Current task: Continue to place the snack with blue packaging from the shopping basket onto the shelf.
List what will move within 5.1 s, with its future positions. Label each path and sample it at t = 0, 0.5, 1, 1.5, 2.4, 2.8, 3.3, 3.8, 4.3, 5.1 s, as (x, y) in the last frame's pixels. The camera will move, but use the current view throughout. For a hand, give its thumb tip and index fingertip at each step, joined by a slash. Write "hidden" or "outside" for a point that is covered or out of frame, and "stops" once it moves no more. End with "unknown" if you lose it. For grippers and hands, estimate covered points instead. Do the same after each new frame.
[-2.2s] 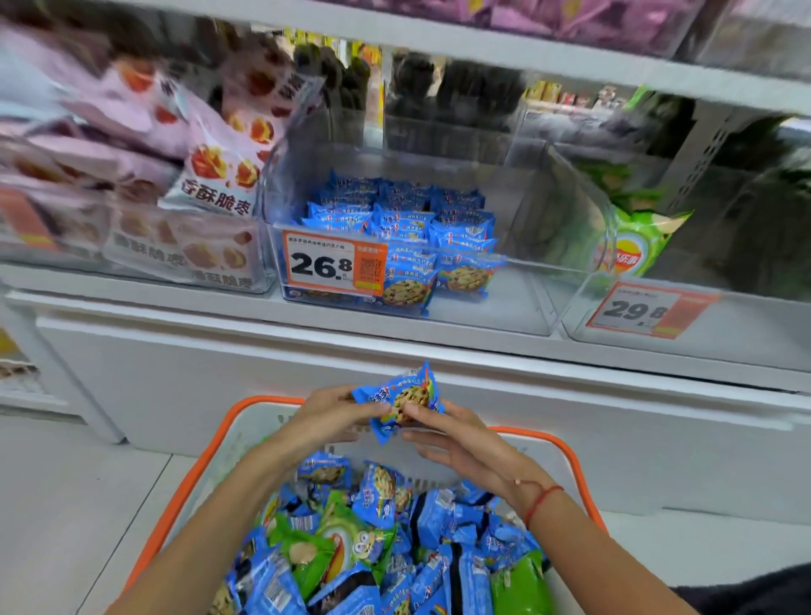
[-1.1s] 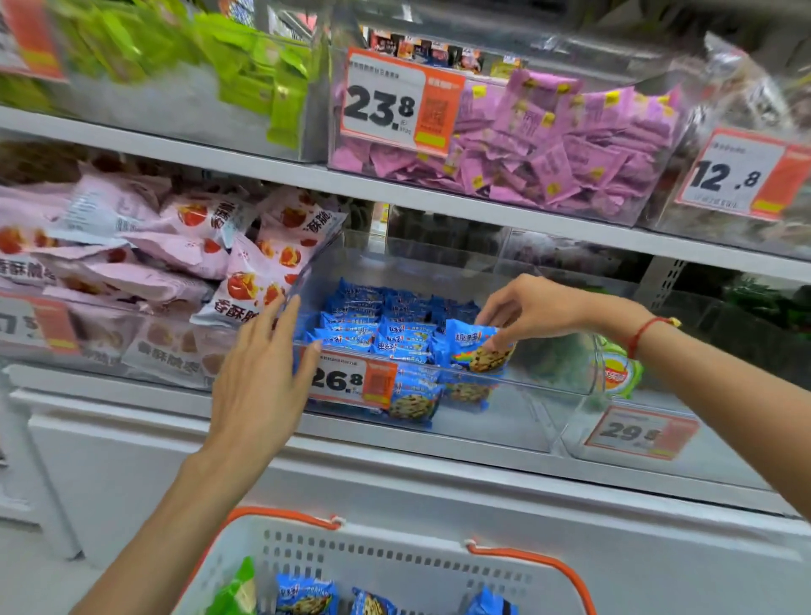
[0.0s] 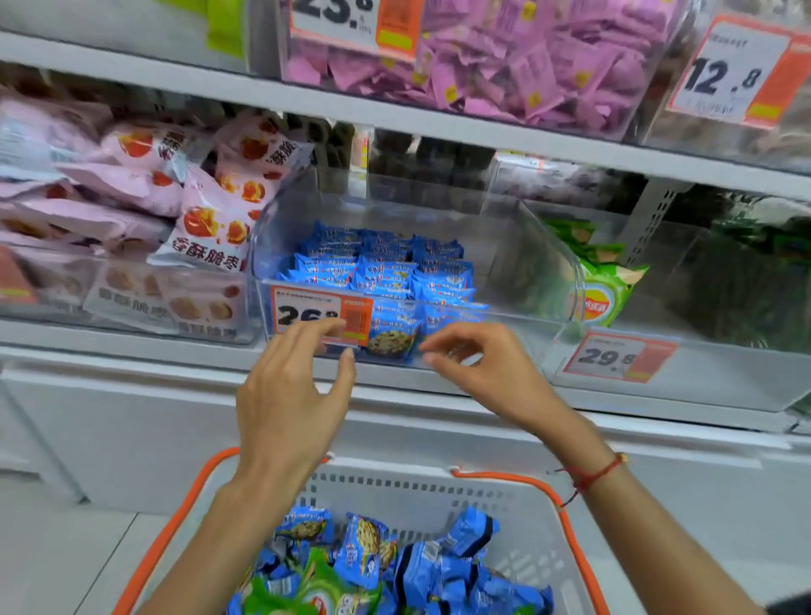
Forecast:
blue cookie packet: (361, 548) (361, 548) (365, 537) (405, 491) (498, 262) (468, 300) (455, 334) (447, 338) (453, 341) (453, 341)
left hand: (347, 348)/(345, 321) (344, 535)/(359, 516) (352, 559)/(348, 539) (394, 484)/(394, 468) (453, 263)/(459, 261) (440, 295)/(443, 292) (450, 317)/(449, 309) (435, 323)/(437, 315) (437, 308)/(437, 308) (333, 585)/(318, 562)
right hand: (425, 359)/(419, 356) (403, 554)/(393, 540) (363, 544)/(375, 553) (397, 490)/(395, 488) (497, 263)/(493, 236) (473, 296)/(470, 295) (446, 324)/(453, 315) (452, 325)/(448, 314) (451, 337)/(447, 331) (332, 601)/(357, 592)

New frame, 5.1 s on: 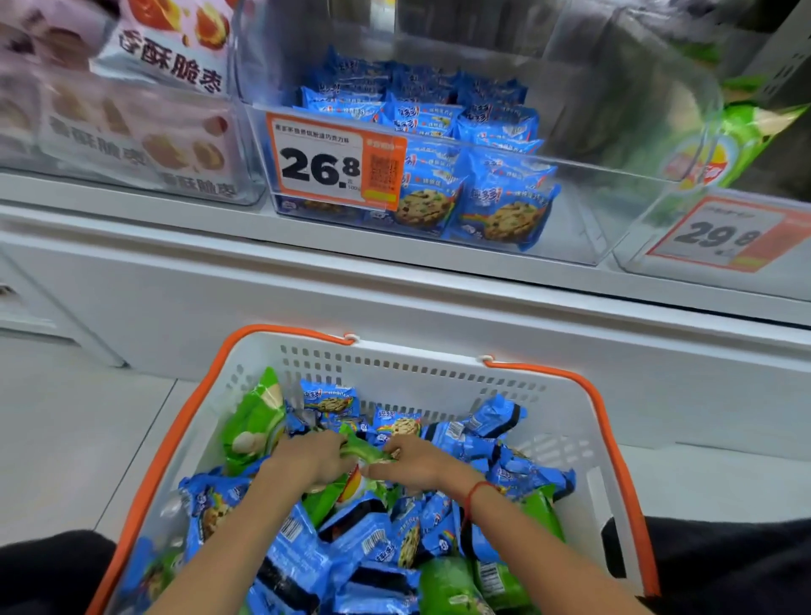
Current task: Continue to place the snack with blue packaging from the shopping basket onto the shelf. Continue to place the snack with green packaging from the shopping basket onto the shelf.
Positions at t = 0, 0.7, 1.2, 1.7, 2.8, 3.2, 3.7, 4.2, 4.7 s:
green Lay's chip bag: (351, 467) (488, 382) outside outside (759, 165) (750, 164) stops
left hand: (360, 452)/(345, 431) (466, 356)/(443, 347) (649, 250)/(638, 211) outside (726, 138)/(712, 96) (794, 100)/outside (461, 349)/(466, 348) (482, 505)/(473, 477) (478, 518)/(489, 463)
right hand: (359, 466)/(383, 458) (499, 381)/(492, 367) (724, 238)/(715, 188) outside (764, 152)/(765, 164) outside (532, 387)/(525, 388) (520, 537)/(503, 472) (533, 540)/(517, 482)

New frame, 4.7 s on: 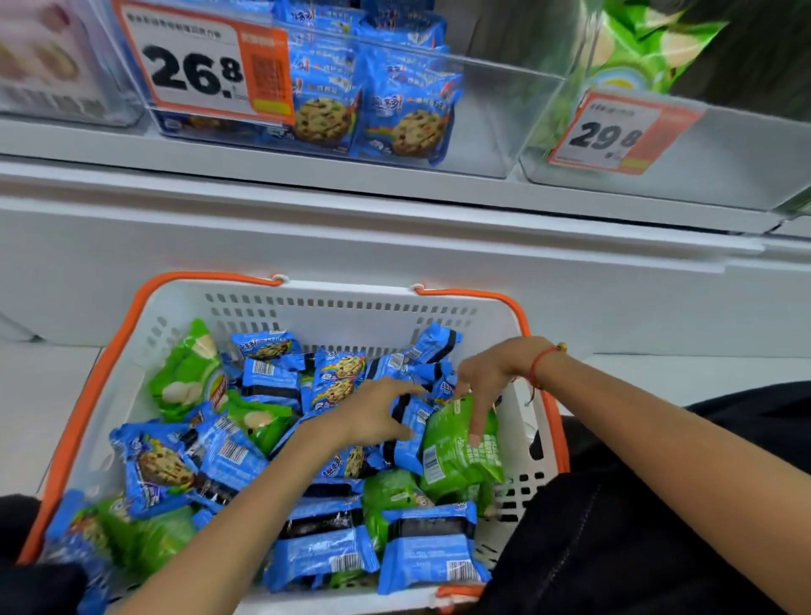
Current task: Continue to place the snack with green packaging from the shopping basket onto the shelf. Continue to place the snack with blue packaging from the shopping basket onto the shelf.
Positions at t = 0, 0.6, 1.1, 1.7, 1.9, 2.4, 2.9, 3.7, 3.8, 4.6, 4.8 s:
green Lay's chip bag: (459, 446) (421, 290) (510, 110) outside outside (722, 6) (660, 70) (646, 68) (667, 46) (664, 53) (664, 53)
left hand: (417, 430)/(427, 383) (424, 295)/(402, 293) (470, 130)/(465, 117) outside outside outside (644, 18)/(601, 56) (633, 23)/(595, 31) outside (329, 372)/(321, 352) (328, 366)/(317, 374)
right hand: (465, 439)/(454, 397) (462, 218)/(448, 275) (517, 123)/(484, 118) outside (735, 18)/outside outside/(708, 8) (655, 70)/(653, 87) (660, 55)/(648, 8) (686, 22)/outside (390, 375)/(384, 361) (357, 375)/(355, 349)

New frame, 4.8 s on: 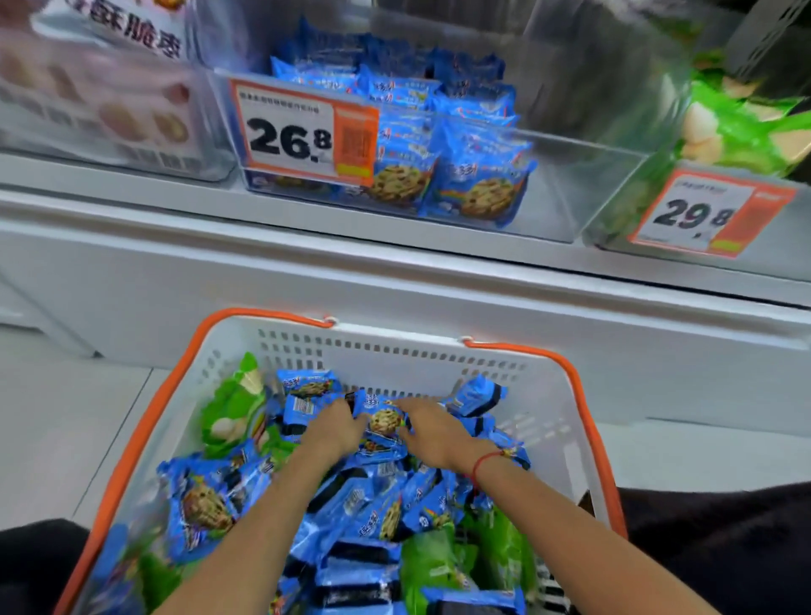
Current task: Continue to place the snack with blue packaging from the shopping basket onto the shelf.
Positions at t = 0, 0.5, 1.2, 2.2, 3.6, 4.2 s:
blue cookie packet: (380, 418) (402, 419) (470, 154) (507, 2) (517, 57) (503, 84)
left hand: (368, 411)/(356, 418) (395, 395)/(389, 389) (462, 112)/(459, 122) (353, 46)/(365, 41) (493, 91)/(463, 78) (493, 78)/(482, 56)
right hand: (397, 425)/(395, 396) (402, 423)/(408, 415) (462, 164)/(452, 114) (500, 0)/outside (544, 31)/(531, 23) (518, 71)/(513, 65)

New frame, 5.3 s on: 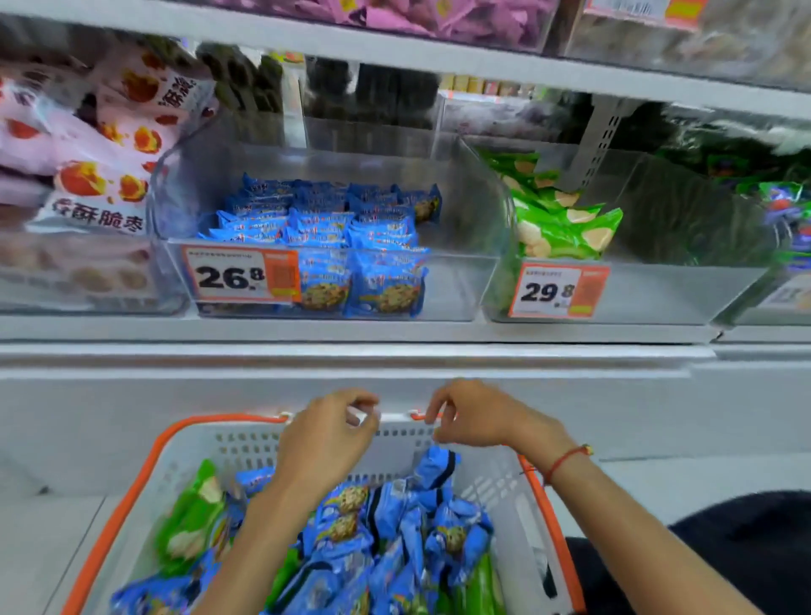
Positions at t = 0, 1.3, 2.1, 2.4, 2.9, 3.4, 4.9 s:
blue cookie packet: hidden (387, 444) (415, 183) (424, 176) (420, 210) (413, 209) (422, 214)
left hand: (377, 406)/(384, 398) (390, 432)/(368, 421) (358, 160)/(366, 161) (394, 204)/(397, 196) (392, 205)/(388, 187) (395, 203)/(411, 190) (376, 554)/(371, 529)
right hand: (431, 433)/(424, 424) (379, 420)/(382, 427) (412, 177)/(417, 169) (420, 176)/(428, 154) (418, 207)/(410, 195) (425, 200)/(421, 189) (422, 544)/(408, 511)

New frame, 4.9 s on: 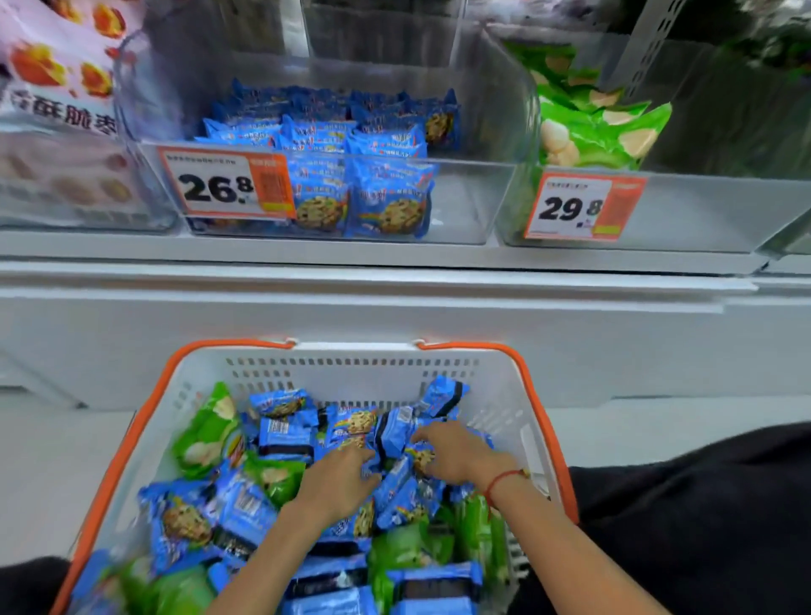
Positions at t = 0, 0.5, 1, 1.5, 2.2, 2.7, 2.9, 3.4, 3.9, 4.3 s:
blue cookie packet: (418, 459) (400, 468) (384, 339) (395, 107) (430, 100) (434, 107) (424, 119) (421, 121) (432, 118) (432, 118)
left hand: (381, 468)/(378, 447) (390, 479)/(388, 441) (371, 337)/(370, 329) (384, 67)/(392, 81) (403, 122)/(398, 124) (404, 119)/(383, 129) (400, 118)/(381, 129) (399, 118)/(394, 120) (383, 85)/(397, 58) (373, 248)/(382, 247)
right hand: (426, 461)/(414, 432) (400, 446)/(404, 444) (397, 312)/(399, 311) (386, 128)/(395, 90) (445, 85)/(442, 66) (448, 81)/(444, 80) (437, 115)/(426, 104) (433, 131)/(427, 110) (441, 105)/(427, 62) (426, 292)/(431, 286)

